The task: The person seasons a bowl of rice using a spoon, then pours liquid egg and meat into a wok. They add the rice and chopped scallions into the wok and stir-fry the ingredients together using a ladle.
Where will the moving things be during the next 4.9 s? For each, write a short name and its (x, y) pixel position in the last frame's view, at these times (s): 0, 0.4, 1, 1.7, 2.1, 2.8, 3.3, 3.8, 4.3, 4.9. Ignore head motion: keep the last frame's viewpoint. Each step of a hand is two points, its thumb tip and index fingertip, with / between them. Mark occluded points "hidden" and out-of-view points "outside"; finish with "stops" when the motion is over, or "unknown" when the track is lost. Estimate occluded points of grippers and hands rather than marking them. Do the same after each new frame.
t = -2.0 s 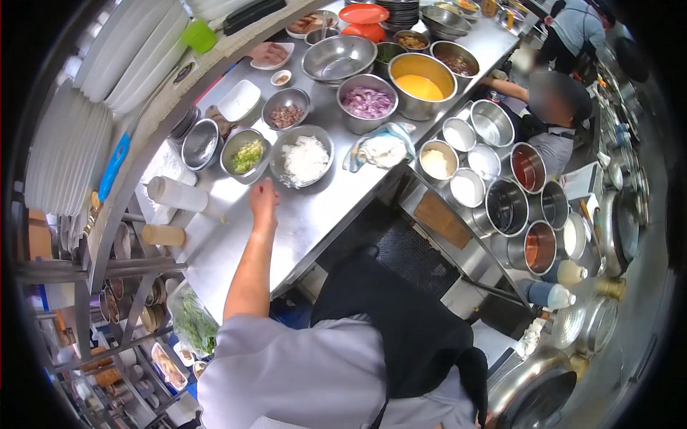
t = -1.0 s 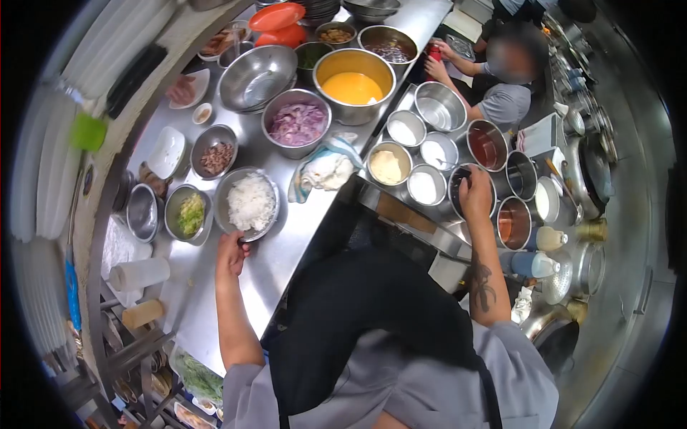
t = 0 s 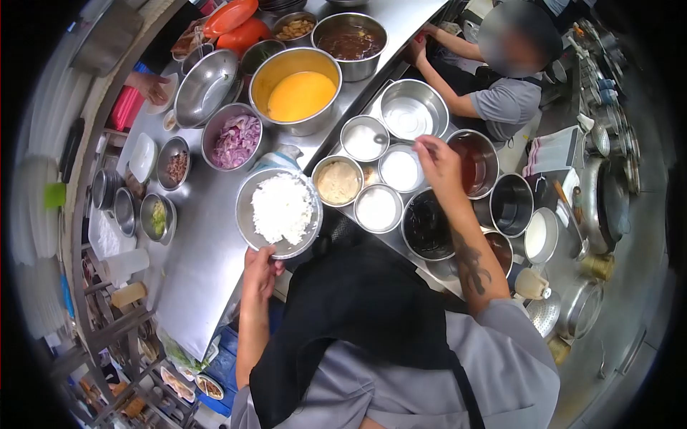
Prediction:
metal bowl of white rice: (279, 212) (291, 205) (285, 207) (314, 176) (278, 198) (248, 220) (249, 220) (251, 219) (263, 211) (316, 193)
small metal spoon: (409, 145) (367, 135) (365, 142) (387, 130) (365, 149) (335, 174) (336, 182) (342, 188) (340, 172) (413, 174)
left hand: (273, 246)/(272, 239) (284, 241)/(284, 234) (279, 242)/(279, 234) (303, 209)/(302, 196) (274, 232)/(272, 221) (248, 256)/(248, 248) (250, 255)/(249, 247) (251, 254)/(250, 246) (261, 244)/(259, 231) (302, 225)/(302, 212)
right hand: (417, 147)/(417, 141) (385, 134)/(385, 129) (389, 140)/(387, 137) (408, 141)/(408, 134) (389, 167)/(389, 160) (349, 179)/(349, 174) (351, 183)/(350, 178) (365, 183)/(364, 181) (379, 171)/(377, 168) (431, 182)/(431, 177)

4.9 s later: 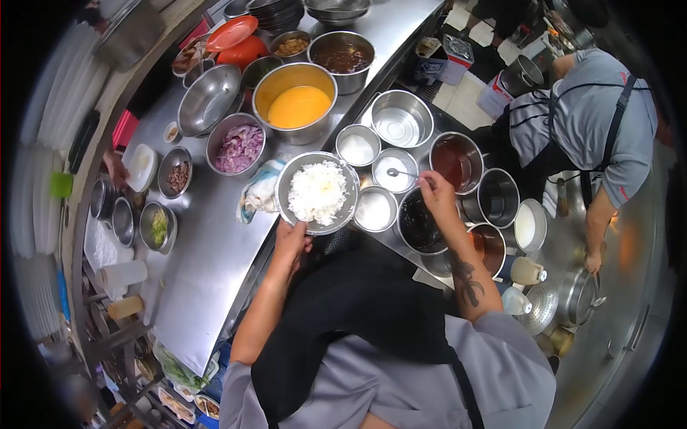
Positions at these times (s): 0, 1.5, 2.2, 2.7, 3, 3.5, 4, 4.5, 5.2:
metal bowl of white rice: (318, 193) (345, 184) (326, 191) (335, 187) (260, 216) (212, 234) (212, 234) (212, 234) hidden
small metal spoon: (405, 174) (418, 167) (404, 175) (405, 168) (390, 185) (363, 203) hidden hidden hidden
left hand: (305, 223)/(304, 212) (330, 210)/(332, 202) (313, 216)/(315, 208) (319, 215)/(323, 208) (253, 251)/(255, 240) (217, 271)/(223, 272) (271, 267)/(266, 273) (415, 345)/(430, 332) (487, 348)/(508, 340)
right hand: (422, 179)/(422, 175) (434, 170)/(433, 164) (428, 177)/(427, 175) (421, 177)/(422, 170) (400, 197)/(403, 187) (367, 220)/(372, 209) (404, 303)/(413, 296) (439, 399)/(445, 397) (409, 422)/(411, 426)

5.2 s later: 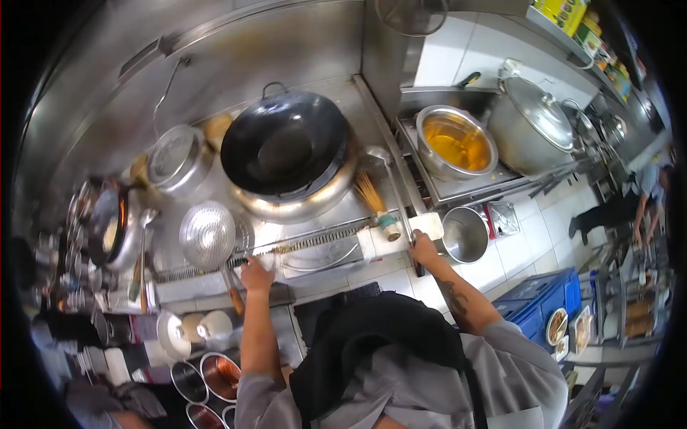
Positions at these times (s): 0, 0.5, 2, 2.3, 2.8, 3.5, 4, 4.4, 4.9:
black wok: (284, 145) (284, 145) (287, 152) (300, 153) (344, 134) (397, 112) (406, 93) (411, 93) (372, 138)
long metal ladle with wooden handle: (396, 201) (400, 188) (412, 161) (377, 158) (418, 183) (491, 174) (512, 165) (518, 167) (447, 169)
small white cloth: (264, 264) (255, 256) (267, 212) (273, 211) (320, 205) (403, 147) (434, 102) (443, 107) (338, 212)
left hand: (272, 271)/(248, 256) (256, 254)/(259, 243) (275, 201)/(272, 201) (282, 198)/(282, 202) (341, 188)/(340, 194) (431, 139)/(431, 143) (462, 99)/(455, 105) (471, 105)/(463, 108) (357, 196)/(357, 201)
right hand: (412, 247)/(415, 236) (418, 235)/(422, 233) (421, 243)/(424, 231) (413, 227)/(406, 212) (445, 238)/(441, 225) (493, 236)/(488, 208) (506, 221)/(502, 202) (511, 223)/(506, 206) (467, 237)/(462, 220)

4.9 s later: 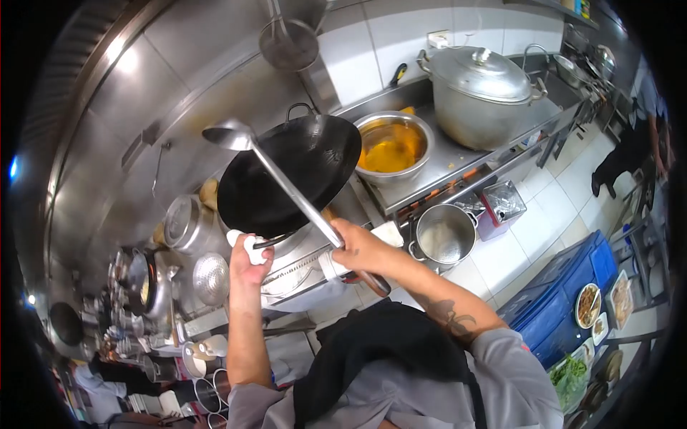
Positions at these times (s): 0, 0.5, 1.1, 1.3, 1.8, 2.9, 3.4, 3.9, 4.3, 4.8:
black wok: (290, 176) (252, 200) (248, 195) (248, 194) (240, 203) stops
long metal ladle with wooden handle: (292, 193) (294, 174) (356, 179) (352, 180) (347, 168) (242, 207) (286, 175) (381, 168) (308, 206) (242, 269)
small white cloth: (249, 246) (251, 252) (259, 247) (259, 247) (249, 274) (257, 294) stops
left hand: (250, 233)/(250, 236) (237, 242)/(238, 242) (245, 236)/(246, 235) (244, 236)/(246, 235) (234, 261)/(240, 261) (240, 299)/(226, 289) (255, 302)/(255, 292) (284, 292)/(280, 280) (283, 330)/(273, 321) (283, 403)/(275, 399)
right hand: (334, 247)/(333, 231) (312, 219)/(311, 208) (362, 217)/(367, 210) (358, 218)/(363, 215) (358, 202)/(360, 197) (258, 222)/(260, 221) (310, 197)/(303, 196) (397, 216)/(396, 207) (320, 221)/(314, 209) (278, 267)/(278, 268)

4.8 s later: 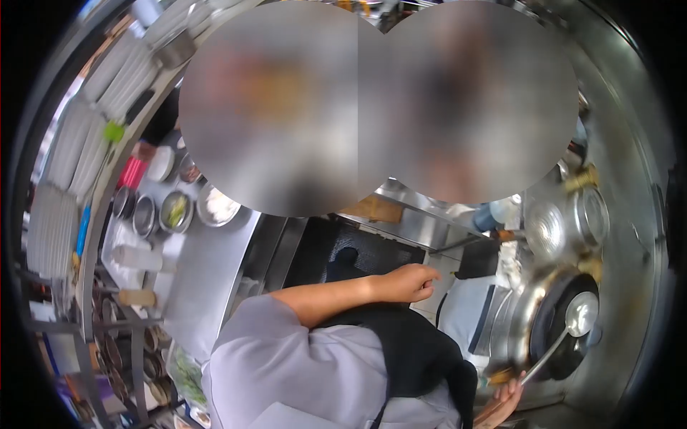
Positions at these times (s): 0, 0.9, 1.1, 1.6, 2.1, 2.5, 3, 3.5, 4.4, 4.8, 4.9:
long metal ladle with wooden handle: (547, 354) (282, 96) (275, 98) (268, 102) (257, 92) (261, 83) (256, 88) (254, 83) (502, 216) (583, 349) (580, 356)
small metal bowl for chopped meat: (190, 169) (183, 158) (185, 154) (181, 153) (176, 134) (181, 125) (186, 118) (192, 108) (444, 129) (587, 260) (591, 269)
left hand: (431, 289)/(439, 279) (188, 179)/(193, 181) (191, 174)/(195, 175) (182, 178)/(183, 179) (175, 165)/(174, 167) (181, 157)/(179, 160) (188, 149)/(185, 153) (199, 136)/(197, 140) (411, 142)/(409, 144) (539, 234)/(537, 233) (545, 242)/(543, 241)
right hand: (522, 394)/(521, 378) (299, 122)/(298, 120) (283, 116)/(285, 115) (272, 115)/(272, 118) (267, 94)/(264, 98) (273, 84)/(269, 91) (273, 90)/(264, 97) (270, 87)/(263, 93) (522, 286)/(502, 255) (569, 383)/(570, 363) (568, 382)/(569, 366)

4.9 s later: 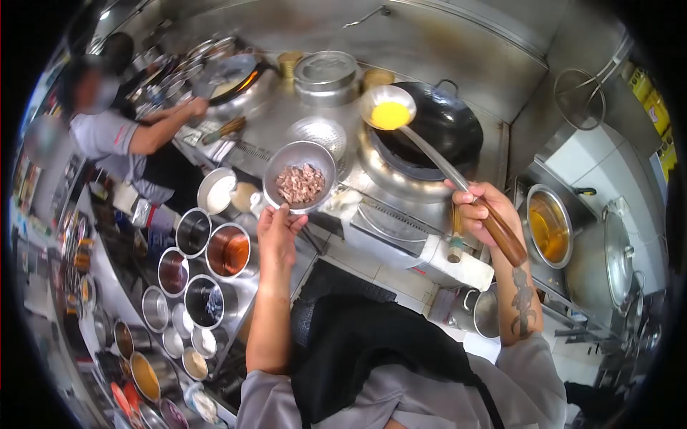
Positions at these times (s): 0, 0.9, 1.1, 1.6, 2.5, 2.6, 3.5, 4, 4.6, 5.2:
long metal ladle with wooden handle: (442, 166) (443, 153) (433, 151) (432, 155) (459, 151) (458, 146) (445, 147) (451, 157) (433, 152) (422, 156)
small metal bowl for chopped meat: (299, 178) (326, 153) (330, 152) (337, 145) (405, 105) (413, 110) (354, 107) (264, 221) outside outside
left hand: (282, 204)/(282, 204) (306, 170)/(304, 173) (309, 167)/(306, 169) (317, 160)/(314, 161) (393, 115)/(391, 114) (400, 115)/(400, 112) (343, 126)/(339, 131) (264, 250)/(262, 253) outside outside
right hand: (473, 188)/(450, 186) (440, 175)/(441, 175) (436, 177)/(435, 176) (433, 182)/(433, 179) (454, 178)/(451, 177) (456, 170)/(453, 171) (452, 185)/(455, 176) (467, 191)/(466, 176) (443, 179)/(449, 177) (438, 174)/(440, 179)

